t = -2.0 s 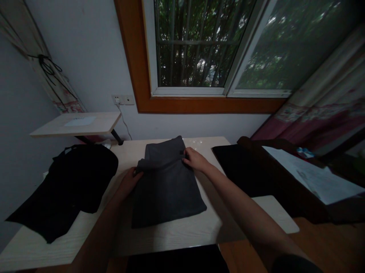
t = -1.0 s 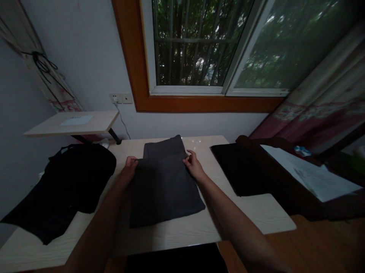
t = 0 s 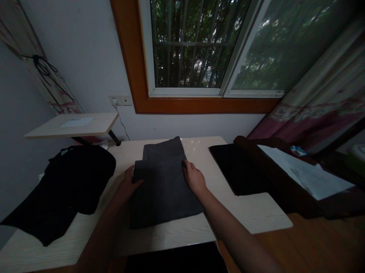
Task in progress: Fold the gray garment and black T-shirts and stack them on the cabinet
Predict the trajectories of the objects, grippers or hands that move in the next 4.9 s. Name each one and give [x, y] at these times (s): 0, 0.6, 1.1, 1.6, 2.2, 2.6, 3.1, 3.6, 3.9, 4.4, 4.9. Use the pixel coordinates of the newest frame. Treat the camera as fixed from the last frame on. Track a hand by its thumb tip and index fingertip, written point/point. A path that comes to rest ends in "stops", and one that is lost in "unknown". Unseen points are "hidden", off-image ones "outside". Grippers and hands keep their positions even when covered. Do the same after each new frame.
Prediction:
gray garment: [164, 184] [167, 201] [166, 201] [166, 200] [167, 200] [167, 200] [167, 199] [169, 183] stops
left hand: [143, 179]/[134, 166] [143, 193]/[135, 179] [142, 176]/[137, 166] [143, 177]/[142, 173] [144, 172]/[140, 174] [144, 179]/[139, 167] [140, 175]/[131, 158] [151, 159]/[142, 152] [149, 159]/[144, 149] [149, 163]/[146, 155] [142, 190]/[142, 173]
right hand: [185, 169]/[184, 161] [192, 184]/[187, 173] [186, 172]/[187, 160] [185, 171]/[185, 168] [186, 167]/[188, 168] [186, 177]/[185, 165] [196, 175]/[189, 170] [186, 157]/[185, 151] [187, 154]/[185, 146] [185, 153]/[185, 149] unknown

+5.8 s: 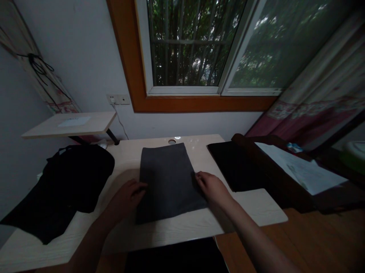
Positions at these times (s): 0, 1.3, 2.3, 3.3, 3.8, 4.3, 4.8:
left hand: [145, 193]/[148, 187] [137, 175]/[140, 166] [137, 174]/[140, 167] [138, 173]/[139, 167] [137, 174]/[141, 170] [138, 174]/[141, 169] [144, 179]/[142, 168]
right hand: [196, 178]/[193, 180] [197, 167]/[194, 162] [196, 168]/[191, 163] [198, 170]/[191, 163] [199, 170]/[191, 163] [198, 170]/[191, 164] [195, 175]/[193, 167]

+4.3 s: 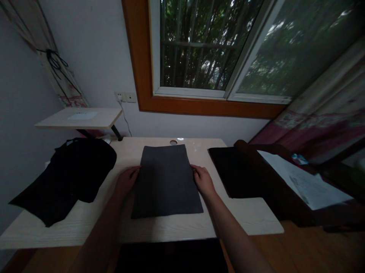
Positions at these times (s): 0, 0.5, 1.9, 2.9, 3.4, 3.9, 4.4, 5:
left hand: [137, 170]/[141, 166] [143, 175]/[141, 165] [155, 170]/[159, 161] [155, 159]/[154, 150] [151, 159]/[150, 151] [138, 169]/[141, 161] [135, 175]/[137, 165] [135, 173]/[135, 165]
right hand: [196, 172]/[190, 165] [192, 176]/[191, 168] [177, 168]/[174, 159] [175, 155]/[177, 147] [178, 155]/[180, 148] [189, 164]/[187, 157] [195, 167]/[192, 162] [195, 167]/[191, 163]

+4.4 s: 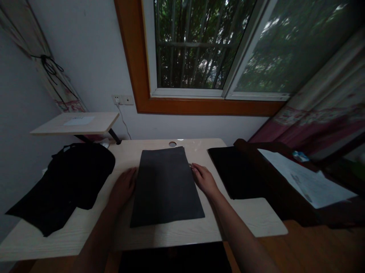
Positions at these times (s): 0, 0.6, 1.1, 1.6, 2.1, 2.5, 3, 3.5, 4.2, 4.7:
gray garment: [165, 187] [165, 187] [165, 186] [165, 186] [163, 169] [162, 151] [164, 181] [163, 181] [163, 184] [164, 191]
left hand: [134, 179]/[136, 169] [134, 177]/[134, 169] [143, 169]/[137, 163] [149, 171]/[142, 160] unknown
right hand: [195, 169]/[191, 164] [195, 169]/[191, 165] [187, 165]/[188, 165] [182, 167]/[183, 172] [189, 150]/[185, 152] [192, 163]/[190, 162] [192, 183]/[193, 181] [183, 169]/[186, 159] [188, 178]/[189, 168] [187, 177]/[189, 163]

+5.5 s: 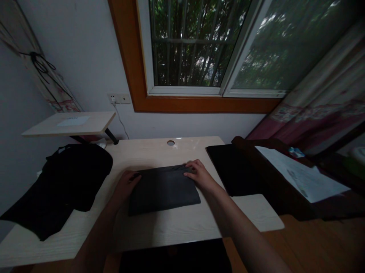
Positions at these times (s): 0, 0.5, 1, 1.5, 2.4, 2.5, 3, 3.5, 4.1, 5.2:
gray garment: [163, 190] [163, 189] [162, 187] [163, 189] [163, 187] [162, 185] [162, 182] [163, 186] stops
left hand: [140, 176]/[140, 175] [139, 176]/[139, 175] [138, 174]/[136, 177] [137, 187]/[132, 179] [140, 178]/[133, 168] [140, 176]/[134, 166] [139, 172]/[134, 164] [139, 170]/[137, 168] [137, 168]/[135, 169] [148, 175]/[153, 168]
right hand: [185, 173]/[185, 167] [185, 175]/[184, 169] [184, 167]/[185, 165] [185, 174]/[189, 166] [188, 169]/[187, 163] [188, 166]/[187, 161] [187, 163]/[185, 158] [184, 169]/[184, 165] [183, 164]/[181, 163] [174, 174]/[172, 163]

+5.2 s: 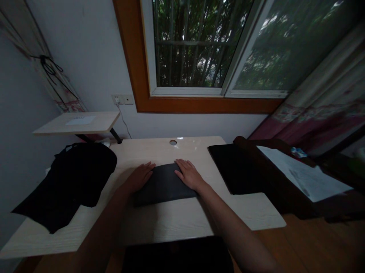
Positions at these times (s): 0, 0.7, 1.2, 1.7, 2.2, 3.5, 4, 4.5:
gray garment: [165, 184] [165, 184] [166, 183] [166, 178] [168, 183] [166, 175] stops
left hand: [152, 172]/[156, 166] [129, 184]/[133, 172] [143, 204]/[151, 188] [134, 197]/[142, 185] [140, 168]/[141, 168] [144, 178]/[145, 168] [164, 171]/[166, 161] [154, 168]/[155, 160]
right hand: [177, 172]/[175, 162] [202, 181]/[197, 170] [197, 195]/[189, 185] [198, 187]/[194, 180] [196, 158]/[195, 164] [193, 173]/[189, 164] [167, 168]/[166, 159] [178, 166]/[180, 157]

